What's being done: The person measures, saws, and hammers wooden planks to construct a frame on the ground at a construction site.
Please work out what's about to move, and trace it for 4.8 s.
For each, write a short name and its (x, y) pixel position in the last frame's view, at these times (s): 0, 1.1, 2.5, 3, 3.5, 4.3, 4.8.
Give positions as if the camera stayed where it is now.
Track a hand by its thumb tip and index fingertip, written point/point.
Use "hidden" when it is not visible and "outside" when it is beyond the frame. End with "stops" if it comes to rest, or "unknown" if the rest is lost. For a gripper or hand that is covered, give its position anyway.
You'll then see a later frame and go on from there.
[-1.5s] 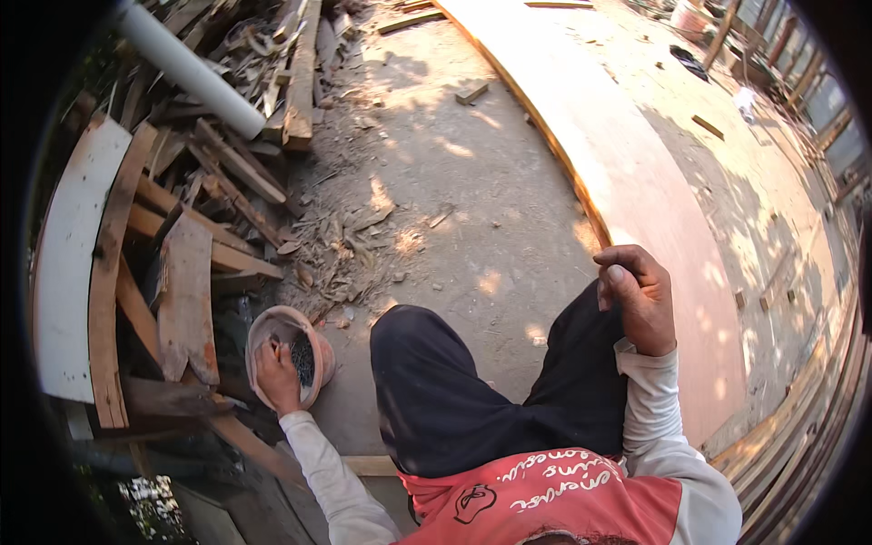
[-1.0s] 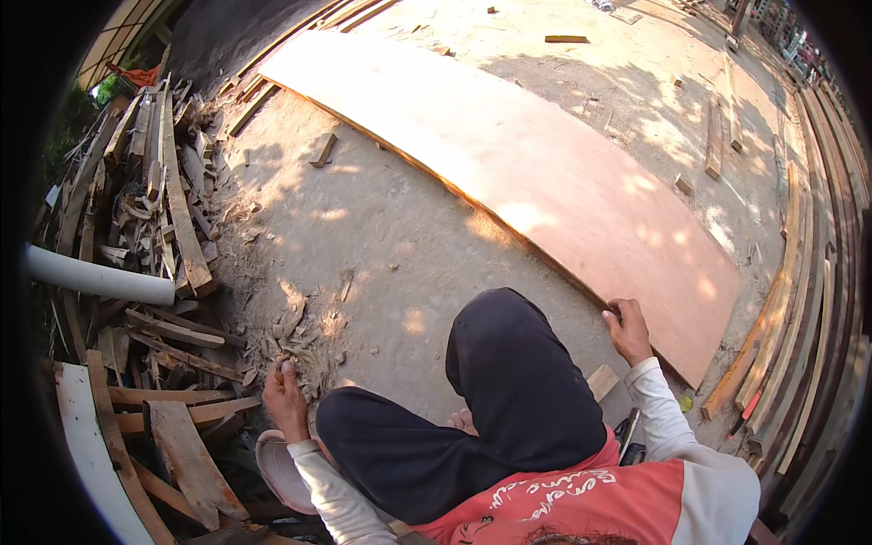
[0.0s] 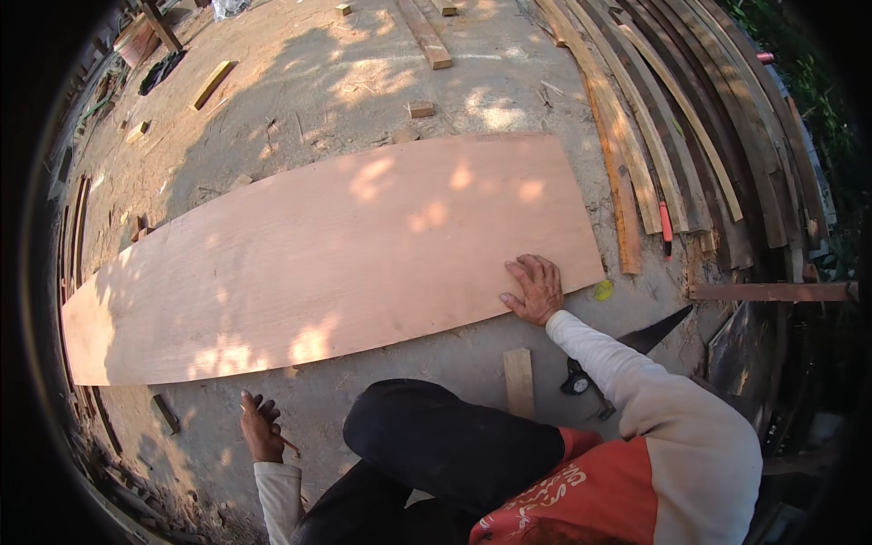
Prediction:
plywood panel with wooden side rails: (341, 259) (287, 253) (169, 191) (206, 175) (177, 242) (204, 358) (196, 235)
orange carpenter pencil: (279, 437) (275, 373) hidden (222, 269) (140, 332) (171, 439) (220, 390)
left hand: (242, 390)/(260, 396) (225, 370)/(244, 344) (150, 198)/(180, 191) (160, 263)/(188, 242) (90, 325)/(101, 320) (123, 439)/(124, 420) (192, 278)/(195, 276)
right hand: (505, 294)/(512, 263) (469, 324)/(475, 286) (345, 137)/(276, 75) (366, 101)/(302, 44) (369, 230)/(303, 193) (431, 368)/(346, 348) (342, 111)/(301, 73)

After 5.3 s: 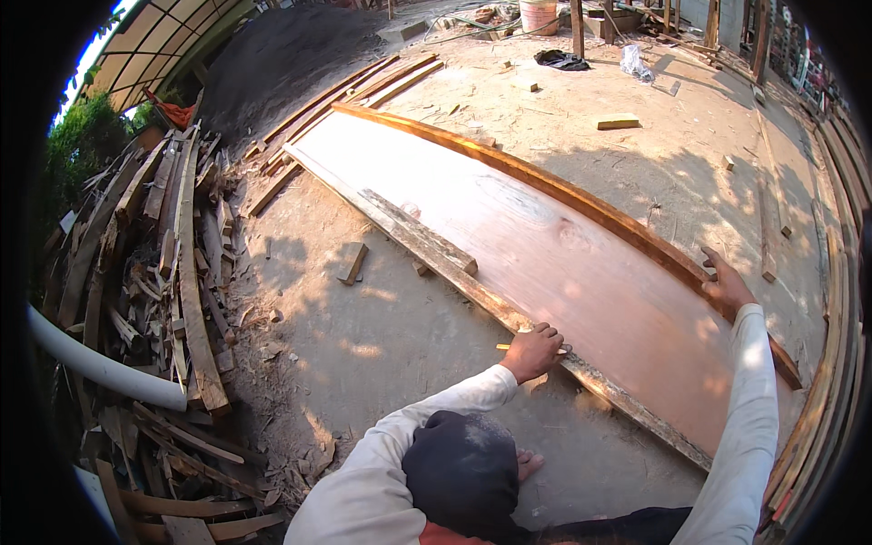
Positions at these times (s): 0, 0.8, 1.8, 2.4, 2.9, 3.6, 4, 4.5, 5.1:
plywood panel with wooden side rails: (511, 238) (522, 271) (653, 367) stops
orange carpenter pencil: (531, 349) (481, 357) hidden (664, 409) (698, 424) (696, 425) (696, 423) (696, 425) (735, 419)
hand saw with orange-red handle: (782, 507) (782, 507) (782, 507) (782, 507) (781, 500) hidden outside stops
long yellowish wooden plank: hidden hidden (818, 411) (818, 411) (818, 411) (818, 411) (817, 409) (826, 386) (781, 426)
left hand: (564, 352)/(555, 344) (522, 387)/(527, 368) (603, 385)/(615, 369) (657, 466)/(665, 450) (701, 455)/(706, 449) (698, 460)/(702, 452) (699, 458)/(703, 449) (703, 459)/(706, 451) (737, 439)/(730, 427)
right hand: (712, 286)/(711, 259) (642, 487)/(673, 470) (672, 510)/(695, 506) (752, 512)/(755, 513) (766, 506)/(779, 507) unknown

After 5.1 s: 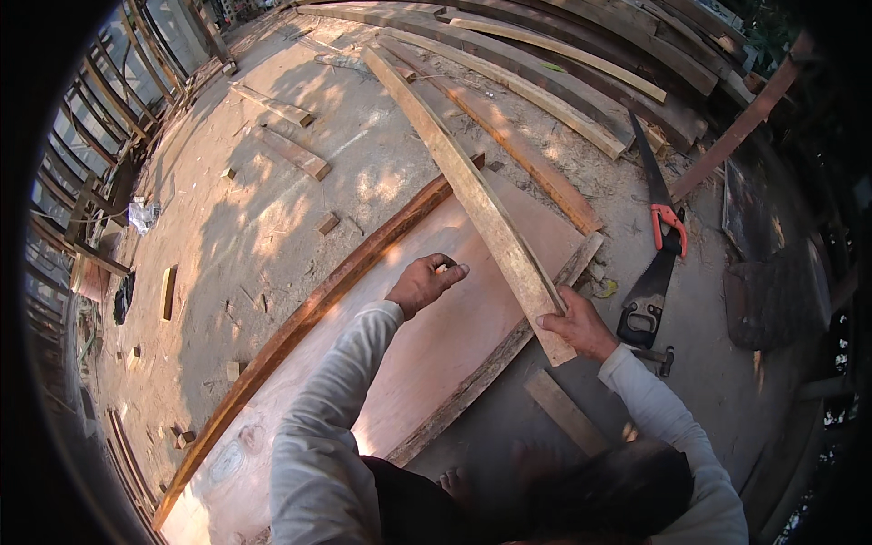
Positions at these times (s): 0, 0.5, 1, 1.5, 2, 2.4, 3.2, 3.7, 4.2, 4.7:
orange carpenter pencil: (441, 270) (428, 345) (423, 353) (344, 371) (300, 371) (271, 369) (330, 347) (332, 348) (331, 347) (322, 346)
long yellowish wooden plank: (474, 193) (415, 264) (412, 278) (316, 310) (231, 385) (212, 353) stops
short pinkish-brown wooden plank: (292, 151) (292, 151) (292, 151) (292, 151) (292, 151) (292, 151) (292, 151) (294, 151) (297, 146) (304, 209)
left hand: (464, 272)/(454, 272) (457, 279)/(455, 292) (435, 295)/(439, 300) (326, 315)/(334, 323) (246, 413)/(247, 426) (316, 345)/(303, 335) (369, 335)/(360, 319) (372, 337)/(362, 318) (373, 335)/(364, 317) (365, 330)/(356, 317)
right hand: (541, 316)/(543, 301) (521, 411)/(526, 359) (503, 429)/(511, 389) (430, 449)/(423, 395) (449, 415)/(440, 400) (469, 341)/(463, 330) (326, 189)/(338, 166) (327, 177)/(332, 165) (328, 173)/(336, 157) (342, 227)/(336, 240)

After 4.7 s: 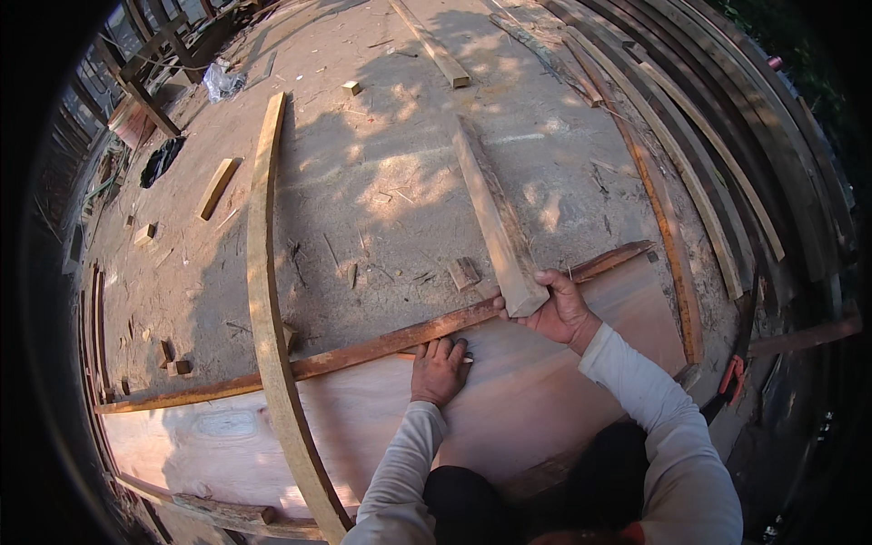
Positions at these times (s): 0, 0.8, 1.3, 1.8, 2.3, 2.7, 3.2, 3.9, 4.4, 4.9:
plywood panel with wooden side rails: (381, 422) (381, 422) (485, 384) (536, 391) (538, 398) (541, 397) (588, 418) (574, 407) (529, 400) (550, 418)
orange carpenter pencil: (410, 356) (523, 411) (542, 432) (606, 447) (563, 441) (559, 440) (576, 446) (554, 440) (455, 276) (444, 290)
short pinkish-brown wooden plank: (493, 218) (713, 403) (713, 409) (702, 392) (684, 383) (682, 390) (670, 392) (651, 408) (647, 403) (644, 414)
left hand: (468, 361)/(464, 343) (577, 427)/(559, 391) (577, 447)/(573, 426) (600, 455)/(597, 433) (590, 452)/(590, 434) (585, 458)/(589, 440) (599, 461)/(605, 440) (582, 456)/(585, 434) (519, 291)/(502, 267) (517, 304)/(494, 281)
right hand: (533, 269)/(506, 269) (696, 465)/(692, 435) (699, 441)/(695, 425) (685, 439)/(695, 417) (659, 430)/(686, 408) (660, 435)/(686, 412) (653, 413)/(675, 390) (634, 418)/(659, 403) (635, 411)/(653, 397) (635, 416)/(655, 405)

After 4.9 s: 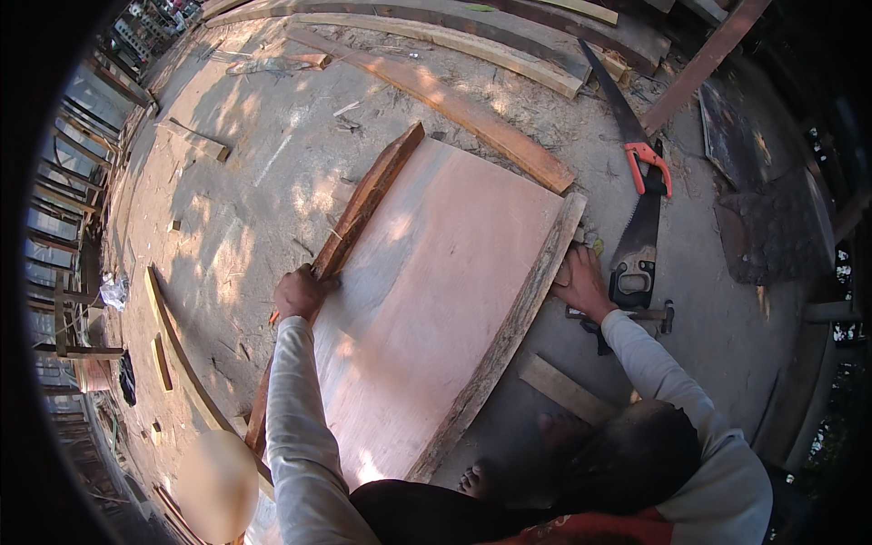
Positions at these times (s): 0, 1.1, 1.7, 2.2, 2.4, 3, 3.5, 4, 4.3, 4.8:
plywood panel with wooden side rails: (375, 368) (352, 364) stops
orange carpenter pencil: (274, 319) hidden hidden hidden hidden hidden (373, 368) stops
short pinkish-brown wooden plank: (561, 275) (383, 160) stops
left hand: (337, 282)/(314, 279) (370, 415)/(358, 410) (395, 478)/(390, 480) (383, 443)/(380, 446) (389, 402)/(385, 400) (387, 336)/(378, 328) (289, 298)/(289, 309) (301, 316)/(305, 330) (300, 322)/(305, 330) (315, 329)/(315, 335)
right hand: (553, 284)/(567, 258) (602, 325)/(612, 303) (611, 311)/(616, 305) (621, 327)/(618, 319) (633, 335)/(630, 327) (575, 319)/(583, 293) (577, 310)/(586, 291) (465, 187)/(470, 176) (396, 91)/(401, 80) (413, 92)/(427, 71)

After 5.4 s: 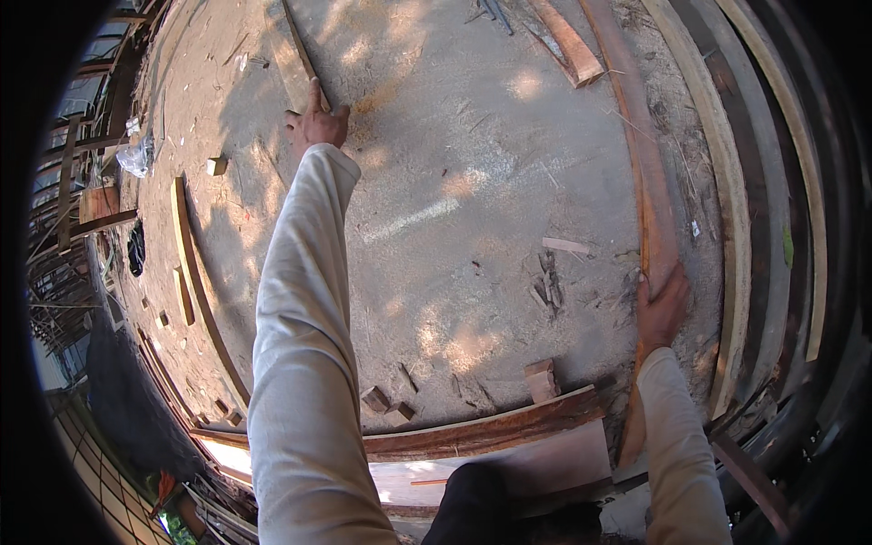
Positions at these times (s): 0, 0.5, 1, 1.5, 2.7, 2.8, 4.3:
rough pale wooden plank: (289, 48) (283, 52) (324, 223) (489, 527) hidden hidden (613, 517)
left hand: (346, 111)/(315, 85) (324, 128)/(318, 124) (421, 369)/(414, 362) (536, 517)/(536, 516) outside outside (429, 462)/(419, 450)
right hand: (644, 278)/(677, 260) (639, 277)/(674, 258) (639, 267)/(673, 251) (512, 474)/(518, 424) outside outside (598, 516)/(612, 501)

